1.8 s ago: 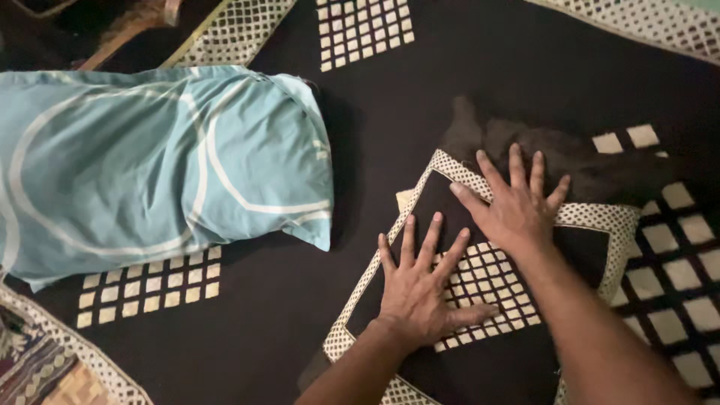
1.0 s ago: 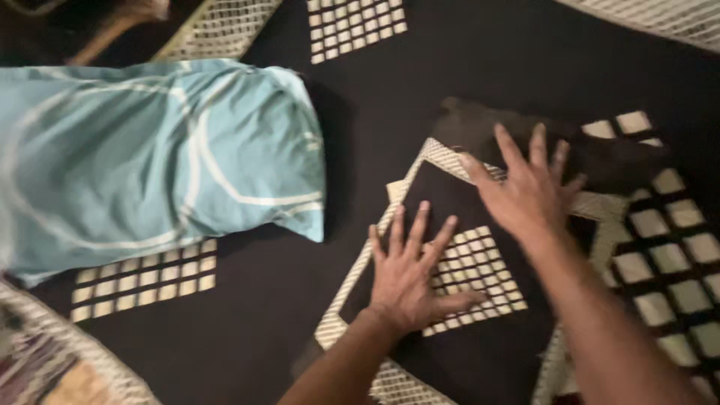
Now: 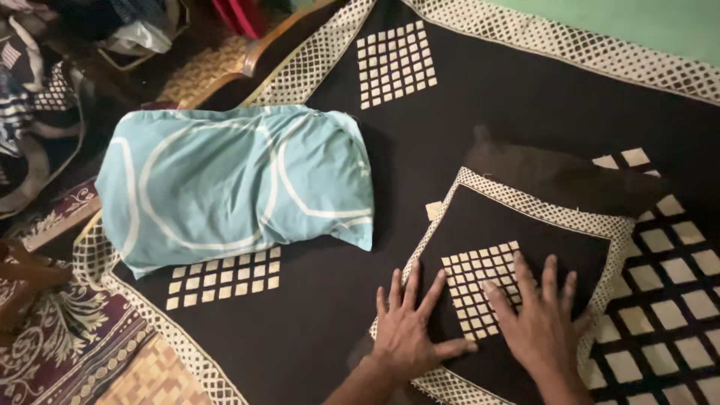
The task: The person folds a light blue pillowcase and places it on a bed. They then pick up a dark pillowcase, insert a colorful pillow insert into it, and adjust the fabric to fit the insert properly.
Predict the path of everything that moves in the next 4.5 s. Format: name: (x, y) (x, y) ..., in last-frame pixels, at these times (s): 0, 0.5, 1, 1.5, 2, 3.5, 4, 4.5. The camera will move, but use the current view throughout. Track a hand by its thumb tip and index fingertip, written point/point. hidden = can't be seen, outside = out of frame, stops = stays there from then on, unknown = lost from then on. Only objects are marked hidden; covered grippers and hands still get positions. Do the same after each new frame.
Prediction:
black pillow with cream grid pattern: (501, 281) (501, 281) (501, 281) (492, 285) (500, 284) (503, 278) (509, 284) (470, 256)
left hand: (474, 353)/(439, 272) (456, 361)/(425, 280) (425, 362)/(382, 282) (396, 372)/(382, 327) (370, 356)/(380, 338) (404, 323)/(402, 315) (404, 324)/(393, 316) (366, 298)/(354, 272)
right hand: (483, 292)/(515, 258) (459, 348)/(491, 297) (509, 377)/(572, 354) outside outside outside/(527, 374) outside/(541, 400) (529, 369)/(534, 377)

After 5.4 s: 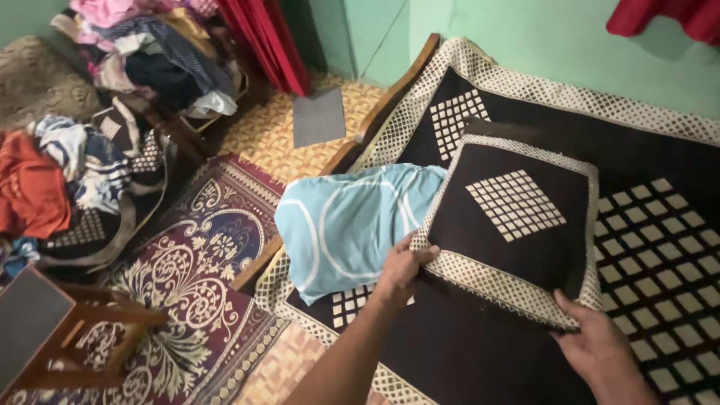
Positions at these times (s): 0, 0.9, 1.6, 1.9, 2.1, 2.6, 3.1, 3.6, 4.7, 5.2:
black pillow with cream grid pattern: (515, 214) (457, 146) (441, 127) (444, 129) (440, 122) (446, 114) stops
light blue pillowcase: (354, 225) (354, 225) (354, 225) (354, 225) (354, 225) (354, 225) (354, 225) (354, 225) (412, 223) (430, 223)
colorful red leaf-print pillow insert: hidden hidden hidden hidden hidden hidden hidden hidden (488, 162) (526, 178)
left hand: (437, 250)/(435, 228) (391, 158)/(393, 146) (386, 139)/(383, 131) (387, 144)/(376, 136) (386, 139)/(379, 124) (390, 153)/(409, 116) (391, 162)/(410, 126) (394, 168)/(392, 159) (425, 209)/(429, 187) (414, 211)/(423, 185)
right hand: (561, 292)/(557, 288) (478, 191)/(477, 194) (447, 164)/(451, 166) (446, 168)/(476, 172) (426, 136)/(451, 118) (409, 136)/(433, 125) (417, 144)/(434, 132) (433, 191)/(450, 184) (518, 234)/(548, 212) (540, 243)/(565, 227)

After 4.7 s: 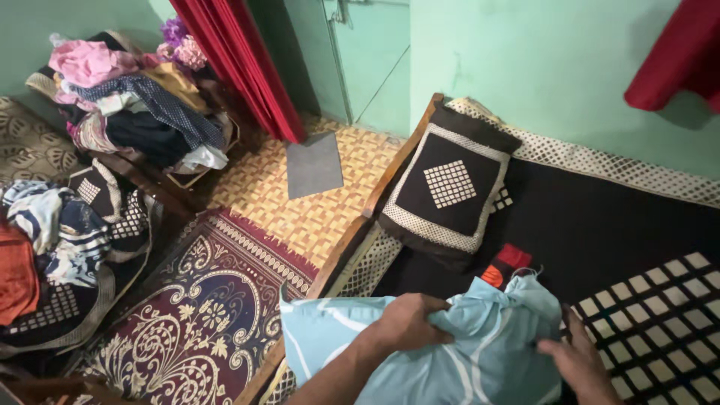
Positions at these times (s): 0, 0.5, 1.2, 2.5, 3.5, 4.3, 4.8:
light blue pillowcase: (433, 354) (461, 368) (402, 377) (416, 359) (412, 364) (400, 355) (409, 371)
colorful red leaf-print pillow insert: (506, 268) (560, 310) (484, 377) (504, 351) (497, 398) (477, 381) outside
left hand: (449, 343)/(449, 308) (437, 347)/(444, 314) outside/(439, 398) (473, 401)/(437, 366) outside outside outside
right hand: (543, 343)/(569, 312) (581, 386)/(601, 353) outside/(490, 382) (479, 360)/(511, 366) outside (459, 383)/(474, 359) outside/(516, 371)

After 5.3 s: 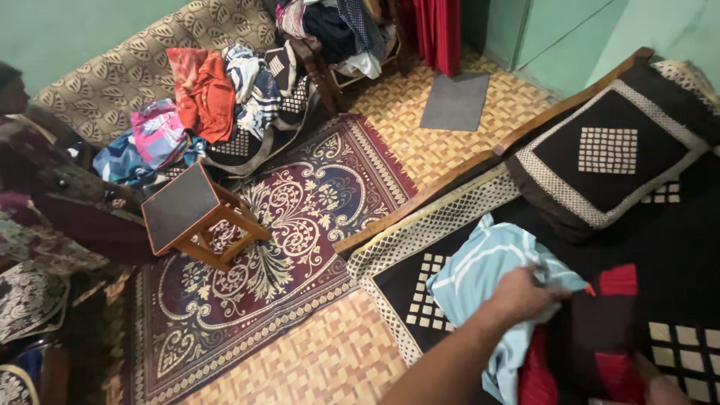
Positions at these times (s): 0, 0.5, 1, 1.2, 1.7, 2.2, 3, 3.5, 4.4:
light blue pillowcase: (495, 281) (508, 283) (511, 291) (510, 291) (514, 288) (508, 274) (476, 255) (485, 259) (496, 275)
colorful red leaf-print pillow insert: (585, 343) (585, 370) (574, 392) (573, 401) (553, 391) (570, 342) (592, 371) (565, 367) (603, 369)
left hand: (570, 295)/(550, 274) (572, 326)/(545, 309) (570, 334)/(562, 327) (580, 331)/(571, 326) (587, 321)/(556, 313) (527, 232)/(518, 223) (535, 283)/(527, 282) (531, 281)/(522, 293) (478, 256)/(473, 272)
right hand: (588, 375)/(609, 351) (625, 340)/(629, 356) (593, 381)/(598, 373) (564, 377)/(601, 378) (573, 371)/(583, 362) (593, 345)/(598, 300) (563, 347)/(588, 314) (527, 317)/(545, 321) (532, 329)/(551, 318)

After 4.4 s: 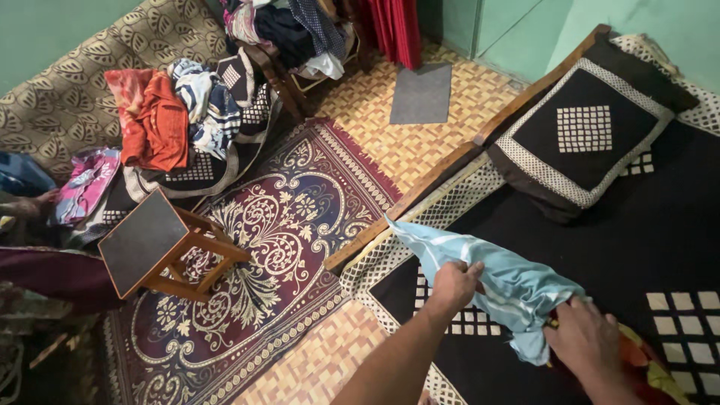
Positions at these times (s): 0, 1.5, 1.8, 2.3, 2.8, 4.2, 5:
light blue pillowcase: (501, 281) (571, 249) (525, 268) (523, 278) (529, 273) (532, 263) (515, 293)
colorful red leaf-print pillow insert: (624, 366) (572, 374) (560, 366) (541, 388) (543, 379) (576, 345) (618, 381)
left hand: (481, 265)/(477, 281) (477, 270)/(510, 296) (477, 264)/(478, 267) (505, 280)/(486, 277) (573, 338)/(538, 296) (541, 278)/(539, 265) (579, 327)/(562, 314)
right hand: (546, 333)/(562, 318) (660, 305)/(654, 286) (623, 305)/(636, 316) (525, 343)/(550, 317) (551, 334)/(567, 298) (592, 347)/(594, 322) (563, 370)/(584, 333)

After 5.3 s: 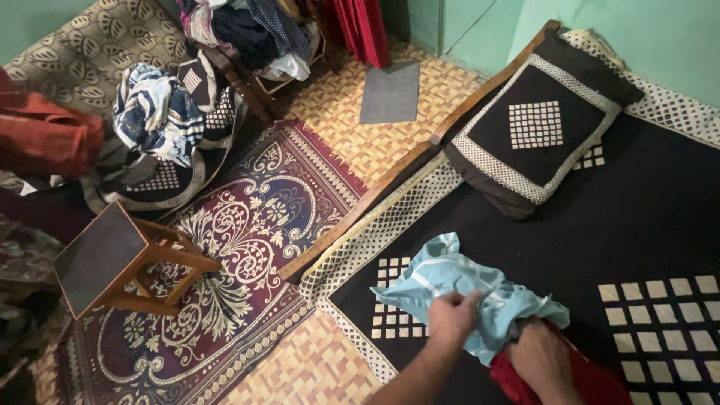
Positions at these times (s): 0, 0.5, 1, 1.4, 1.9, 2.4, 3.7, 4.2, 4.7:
light blue pillowcase: (472, 295) (475, 300) (494, 289) (498, 293) (494, 302) (484, 294) (409, 237) (452, 259) (444, 264)
colorful red leaf-print pillow insert: (557, 371) (552, 379) (555, 386) (593, 389) (560, 389) (539, 379) (646, 299) (585, 302) (571, 305)
left hand: (479, 290)/(469, 302) (432, 268)/(423, 268) (417, 237)/(411, 239) (392, 239)/(382, 230) (449, 276)/(459, 266) (426, 261)/(435, 254) (400, 186)/(400, 188) (456, 226)/(452, 220) (470, 211)/(474, 201)
right hand: (510, 340)/(526, 327) (484, 336)/(501, 319) (551, 334)/(561, 325) (599, 358)/(608, 316) (546, 343)/(562, 316) (536, 343)/(542, 312) (632, 341)/(634, 297) (529, 342)/(535, 303) (533, 263)/(499, 279)

